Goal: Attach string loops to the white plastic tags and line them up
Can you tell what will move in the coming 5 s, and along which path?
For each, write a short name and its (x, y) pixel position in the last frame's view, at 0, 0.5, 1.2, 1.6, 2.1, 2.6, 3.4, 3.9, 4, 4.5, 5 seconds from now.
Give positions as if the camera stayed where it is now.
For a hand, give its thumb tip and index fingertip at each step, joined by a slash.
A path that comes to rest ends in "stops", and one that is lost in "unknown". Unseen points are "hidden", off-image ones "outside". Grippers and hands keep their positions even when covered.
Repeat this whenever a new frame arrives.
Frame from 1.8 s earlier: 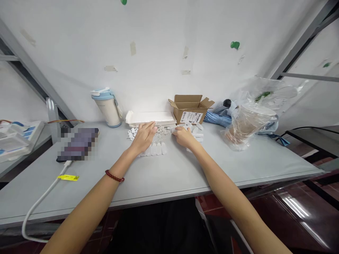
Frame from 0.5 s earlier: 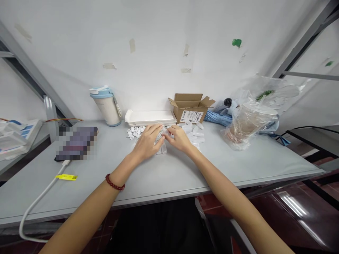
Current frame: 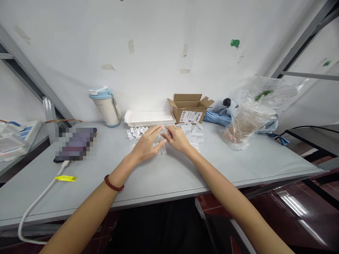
white plastic tag: (165, 132) (165, 131) (165, 130) (164, 130) (161, 133) (159, 133) (159, 133) (162, 131) (163, 132) (164, 136) (165, 140)
thin string loop: hidden hidden (160, 130) (160, 127) (158, 127) (155, 126) (157, 128) (160, 128) hidden hidden hidden
left hand: (165, 140)/(166, 127) (166, 141)/(166, 127) (164, 135)/(164, 130) (161, 132)/(162, 128) (160, 131)/(161, 132) (161, 131)/(162, 134) (159, 130)/(160, 137) (159, 133)/(160, 129) (161, 136)/(164, 129) (167, 142)/(168, 131) (168, 143)/(170, 133)
right hand: (162, 134)/(164, 133) (162, 134)/(162, 125) (163, 132)/(165, 127) (161, 132)/(164, 128) (158, 137)/(160, 130) (158, 137)/(158, 130) (159, 136)/(160, 132) (161, 134)/(162, 132) (161, 134)/(163, 132) (162, 133)/(166, 134) (164, 137)/(167, 138)

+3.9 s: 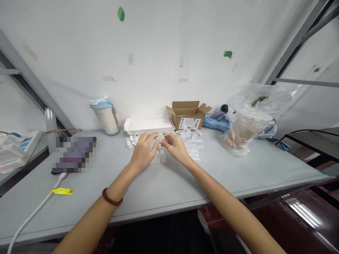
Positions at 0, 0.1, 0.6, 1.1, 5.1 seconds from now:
white plastic tag: (161, 139) (162, 140) (163, 143) (165, 148) (167, 155)
left hand: (159, 141)/(160, 137) (160, 144)/(163, 136) (166, 150)/(167, 139) (167, 151)/(169, 141) unknown
right hand: (160, 142)/(162, 139) (161, 142)/(163, 139) (161, 141)/(165, 142) (164, 145)/(167, 145) (180, 145)/(176, 147)

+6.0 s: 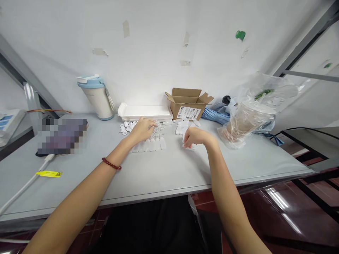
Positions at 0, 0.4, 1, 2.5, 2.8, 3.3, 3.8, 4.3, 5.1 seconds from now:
white plastic tag: (186, 145) (186, 143) (174, 129) (167, 127) (167, 128) (165, 131) (167, 135) (167, 139) (168, 141)
left hand: (152, 128)/(158, 128) (159, 128)/(159, 134) (155, 122)/(158, 116) (161, 131)/(166, 126) (161, 131)/(163, 126) (166, 135)/(168, 125) (168, 139)/(170, 130) (169, 142)/(171, 133) (168, 148)/(169, 139)
right hand: (187, 147)/(188, 147) (190, 148)/(188, 144) (172, 131)/(174, 131) (166, 128)/(166, 124) (167, 126)/(164, 124) (166, 129)/(162, 130) (165, 130)/(166, 133) (169, 135)/(167, 130) (170, 141)/(168, 135)

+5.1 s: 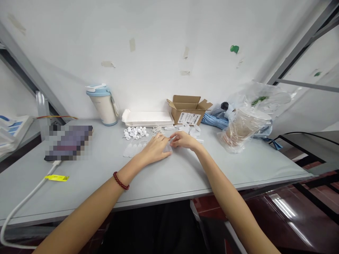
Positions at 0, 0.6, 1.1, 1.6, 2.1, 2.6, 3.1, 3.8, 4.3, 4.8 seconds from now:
white plastic tag: hidden (179, 134) (178, 135) (174, 134) (169, 132) (168, 131) (170, 131) (169, 129) (167, 132) (167, 134)
left hand: (170, 152)/(171, 144) (158, 135)/(160, 134) (163, 135)/(165, 136) (153, 133)/(160, 123) (160, 137)/(166, 125) (163, 137)/(168, 125) (165, 139)/(172, 127) (162, 133)/(169, 126) (167, 136)/(170, 126) (170, 138)/(172, 126)
right hand: (171, 146)/(169, 140) (183, 137)/(180, 133) (183, 137)/(176, 133) (178, 137)/(173, 134) (167, 135)/(166, 133) (168, 134)/(168, 135) (168, 133)/(166, 126) (170, 131)/(170, 126) (167, 133)/(167, 128) (167, 131)/(167, 128)

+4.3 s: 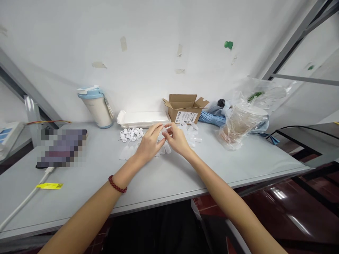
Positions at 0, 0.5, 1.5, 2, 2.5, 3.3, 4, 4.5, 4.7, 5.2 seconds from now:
white plastic tag: (164, 132) (164, 134) (170, 143) (171, 145) stops
white plastic tag: hidden hidden hidden hidden hidden hidden (181, 132) (180, 133) (180, 129) (173, 129)
white plastic tag: hidden hidden hidden hidden hidden hidden hidden hidden (187, 146) (184, 158)
left hand: (163, 136)/(166, 126) (167, 138)/(169, 125) (172, 150)/(173, 135) (172, 151)/(173, 140) (150, 136)/(155, 134) (146, 131)/(153, 125) (146, 130)/(151, 122) (150, 132)/(155, 125) (152, 132)/(157, 126) (154, 132)/(159, 127)
right hand: (164, 133)/(164, 128) (164, 131)/(164, 128) (171, 139)/(174, 146) (174, 142)/(174, 148) (182, 137)/(178, 140) (189, 134)/(184, 133) (186, 134)/(181, 131) (185, 136)/(179, 133) (184, 132)/(180, 131) (172, 130)/(169, 126)

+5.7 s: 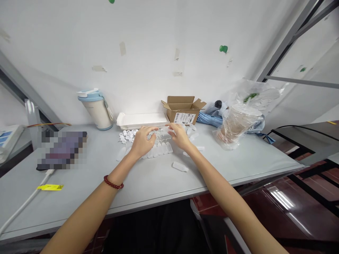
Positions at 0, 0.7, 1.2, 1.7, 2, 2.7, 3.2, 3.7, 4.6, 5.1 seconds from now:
white plastic tag: (169, 130) (171, 128) (172, 127) (171, 130) (171, 131) (166, 130) (165, 132) (163, 134) (166, 133) (174, 143)
white plastic tag: (180, 167) (178, 180) (155, 138) (159, 139) (163, 141) hidden hidden hidden hidden hidden
left hand: (154, 134)/(160, 130) (177, 187)/(180, 179) (158, 139)/(158, 135) (158, 137)/(162, 139) (164, 140)/(167, 144) (163, 139)/(165, 130) (164, 140)/(168, 132) (165, 139)/(166, 128) (167, 139)/(168, 128) (176, 148)/(176, 139)
right hand: (170, 132)/(164, 127) (172, 130)/(166, 126) (172, 129)/(167, 125) (170, 131)/(169, 129) (169, 131)/(168, 130) (163, 135)/(162, 127) (164, 132)/(164, 130) (163, 131)/(164, 131) (165, 131)/(163, 132) (173, 142)/(177, 144)

